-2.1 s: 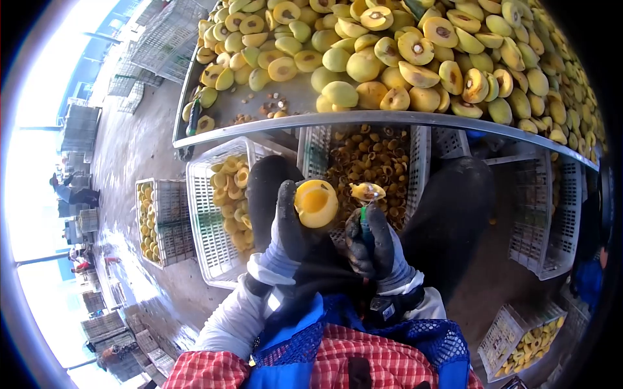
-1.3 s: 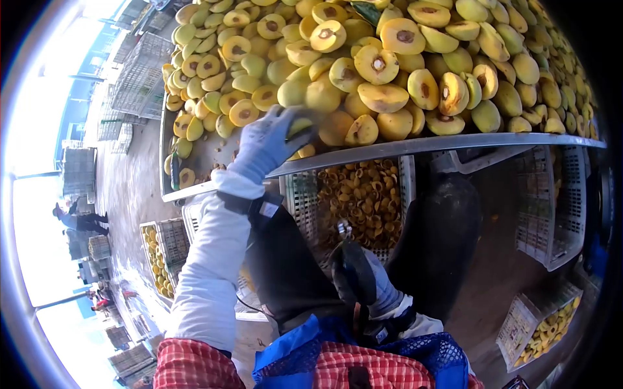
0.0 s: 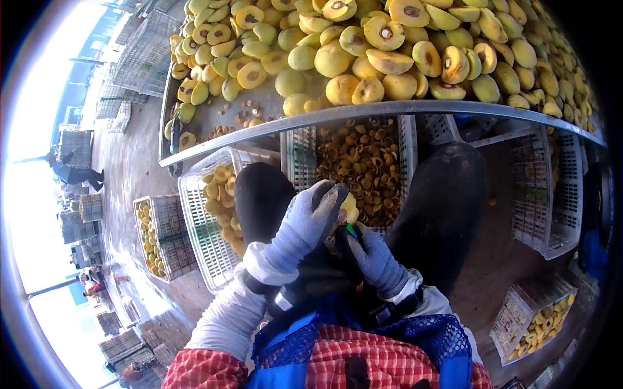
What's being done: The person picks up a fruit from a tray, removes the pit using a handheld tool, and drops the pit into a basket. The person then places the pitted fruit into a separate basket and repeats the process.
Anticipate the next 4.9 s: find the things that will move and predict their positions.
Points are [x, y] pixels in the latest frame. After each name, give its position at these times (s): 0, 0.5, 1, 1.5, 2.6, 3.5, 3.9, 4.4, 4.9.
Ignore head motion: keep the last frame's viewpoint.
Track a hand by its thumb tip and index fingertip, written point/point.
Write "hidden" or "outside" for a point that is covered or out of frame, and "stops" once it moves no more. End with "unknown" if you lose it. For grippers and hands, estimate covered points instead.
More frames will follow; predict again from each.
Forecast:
pitting tool with blue-green handle: [350, 230] [355, 242] [349, 228] [343, 213] [353, 207] [344, 252] [346, 230] [350, 201] [350, 197]
yellow peach half: [347, 207] [352, 205] [306, 208] hidden hidden hidden hidden hidden hidden
yellow peach half: [297, 105] [297, 105] [297, 105] [291, 80] [334, 177] [349, 201] [183, 199] hidden hidden
left hand: [342, 198]/[339, 198] [341, 188]/[351, 192] [277, 191]/[291, 189] [307, 101]/[281, 98] [328, 171]/[335, 157] [330, 194]/[343, 188] [217, 173]/[198, 164] [315, 50]/[296, 21] [296, 92]/[280, 68]
right hand: [341, 238]/[340, 226] [358, 224]/[342, 251] [354, 218]/[338, 244] [350, 205]/[334, 228] [342, 215]/[342, 196] [343, 233]/[339, 267] [349, 216]/[336, 247] [347, 190]/[336, 216] [356, 190]/[338, 207]

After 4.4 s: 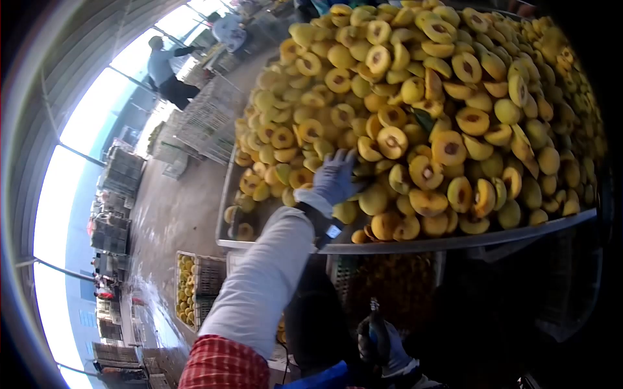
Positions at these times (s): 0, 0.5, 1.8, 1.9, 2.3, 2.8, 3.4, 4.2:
pitting tool with blue-green handle: [376, 321] [377, 317] [371, 348] [371, 345] [369, 340] [365, 353] [372, 343] [364, 312]
yellow peach half: [344, 211] [336, 218] [364, 332] [363, 330] [359, 326] [362, 328] [278, 300] hidden
yellow peach half: hidden hidden [312, 239] [312, 239] [312, 239] [312, 239] [312, 239] [351, 291]
brown peach pit: hidden hidden [362, 336] [362, 334] [361, 332] [366, 329] [372, 325] hidden
left hand: [367, 183]/[352, 149] [347, 231]/[337, 209] [347, 322]/[364, 308] [350, 321]/[366, 308] [351, 321]/[359, 308] [359, 326]/[367, 311] [274, 294]/[282, 287] [354, 292]/[343, 274]
right hand: [375, 313]/[363, 330] [382, 312]/[366, 323] [361, 354]/[368, 345] [362, 351]/[367, 342] [360, 347]/[358, 335] [365, 351]/[352, 358] [380, 334]/[359, 349] [356, 318]/[360, 312]

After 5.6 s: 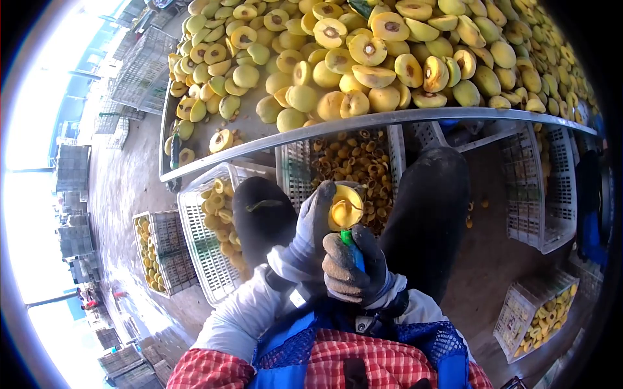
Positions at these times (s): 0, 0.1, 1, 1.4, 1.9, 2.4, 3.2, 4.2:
pitting tool with blue-green handle: [349, 240] [348, 231] [349, 181] [331, 219] [340, 244] [324, 217] [338, 197] [340, 228]
yellow peach half: [342, 207] [310, 205] hidden hidden hidden hidden hidden hidden
yellow peach half: [222, 142] [222, 142] [320, 177] [317, 197] [338, 210] [220, 170] hidden hidden
yellow peach half: [270, 109] [270, 109] [270, 109] [270, 109] [270, 109] [270, 109] [320, 173] [330, 201]
left hand: [326, 185]/[349, 190] [295, 193]/[301, 187] [305, 164]/[311, 152] [302, 186]/[311, 183] [327, 196]/[340, 197] [235, 164]/[220, 152] [298, 161]/[314, 158] [335, 199]/[332, 191]
right hand: [364, 224]/[347, 258] [357, 218]/[337, 244] [325, 192]/[331, 180] [318, 226]/[330, 218] [346, 228]/[338, 260] [326, 214]/[313, 233] [327, 206]/[330, 195] [336, 230]/[326, 242]

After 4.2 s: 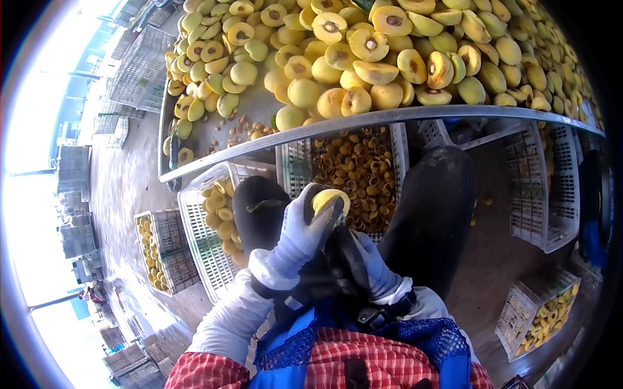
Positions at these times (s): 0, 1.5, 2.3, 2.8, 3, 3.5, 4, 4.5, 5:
pitting tool with blue-green handle: [342, 231] [316, 222] [343, 192] [341, 219] [338, 224] [351, 226] [344, 243] [311, 229] [350, 202]
yellow peach half: [290, 119] [290, 119] [314, 187] [315, 202] [317, 204] [334, 203] [345, 213] [280, 212] [210, 215]
left hand: [336, 202]/[333, 193] [291, 123]/[269, 119] [318, 207]/[300, 155] [299, 193]/[315, 190] [299, 197]/[309, 190] [330, 194]/[335, 193] [333, 197]/[351, 196] [275, 211]/[266, 190] [213, 215]/[196, 209]
right hand: [338, 233]/[327, 245] [319, 225]/[311, 238] [327, 201]/[327, 189] [331, 226]/[340, 222] [329, 232]/[339, 223] [344, 235]/[341, 216] [358, 228]/[345, 261] [295, 246]/[304, 217] [337, 215]/[336, 209]

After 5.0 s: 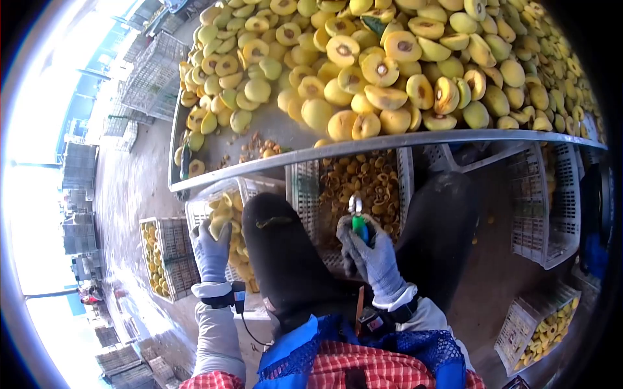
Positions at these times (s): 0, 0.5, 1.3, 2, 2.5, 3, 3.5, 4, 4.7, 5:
pitting tool with blue-green handle: [357, 223] [362, 209] [351, 232] [349, 244] [349, 252] [340, 245] [354, 209] [334, 239] [332, 228] [343, 219]
yellow peach half: [317, 114] [318, 104] [339, 207] [343, 223] [350, 223] [216, 212] hidden hidden hidden hidden
yellow peach half: hidden hidden [286, 140] [286, 140] [286, 140] [286, 140] [305, 144] [327, 212] hidden hidden
yellow peach half: [240, 121] [240, 121] [240, 121] [240, 121] [240, 121] [240, 121] [240, 121] [240, 121] [240, 121] [256, 114]
brown peach pit: hidden hidden [344, 212] [345, 228] [345, 228] [330, 226] hidden hidden hidden hidden
left hand: [223, 227]/[207, 221] [325, 116]/[317, 90] [331, 206]/[330, 190] [336, 217]/[337, 207] [338, 210]/[354, 207] [219, 212]/[206, 207] [313, 142]/[310, 131] [323, 201]/[329, 187] [235, 123]/[219, 124] [267, 119]/[247, 109]
right hand: [345, 234]/[344, 228] [354, 222]/[354, 214] [342, 240]/[342, 226] [343, 253]/[339, 242] [358, 238]/[350, 267] [343, 235]/[330, 258] [348, 212]/[345, 212] [335, 248]/[323, 255] [340, 222]/[324, 246] [347, 215]/[329, 228]

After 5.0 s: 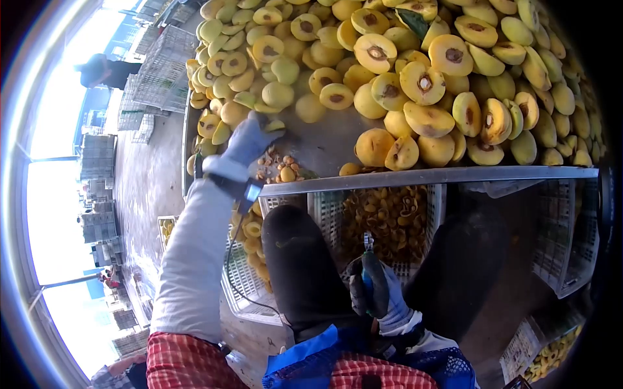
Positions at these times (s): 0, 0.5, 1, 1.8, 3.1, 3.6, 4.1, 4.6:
pitting tool with blue-green handle: [368, 261] [363, 277] [370, 289] [367, 305] [375, 251] [370, 261] [382, 283] [366, 282]
yellow peach half: [272, 125] [348, 258] [356, 273] [367, 287] hidden hidden hidden hidden
yellow peach half: hidden hidden hidden hidden hidden hidden [348, 291] [326, 279]
brown peach pit: hidden [352, 266] hidden hidden [377, 234] [372, 245] [387, 265] hidden
left hand: [285, 133]/[261, 119] [331, 254]/[347, 231] [356, 276]/[358, 253] [371, 297]/[373, 271] [287, 18]/[269, 7] [261, 97]/[249, 94] [340, 282]/[350, 265] [313, 276]/[321, 262]
right hand: [372, 257]/[352, 269] [353, 285]/[361, 275] [360, 301]/[358, 285] [364, 315]/[349, 324] [379, 245]/[362, 261] [361, 265]/[354, 268] [365, 295]/[357, 286] [359, 297]/[362, 283]

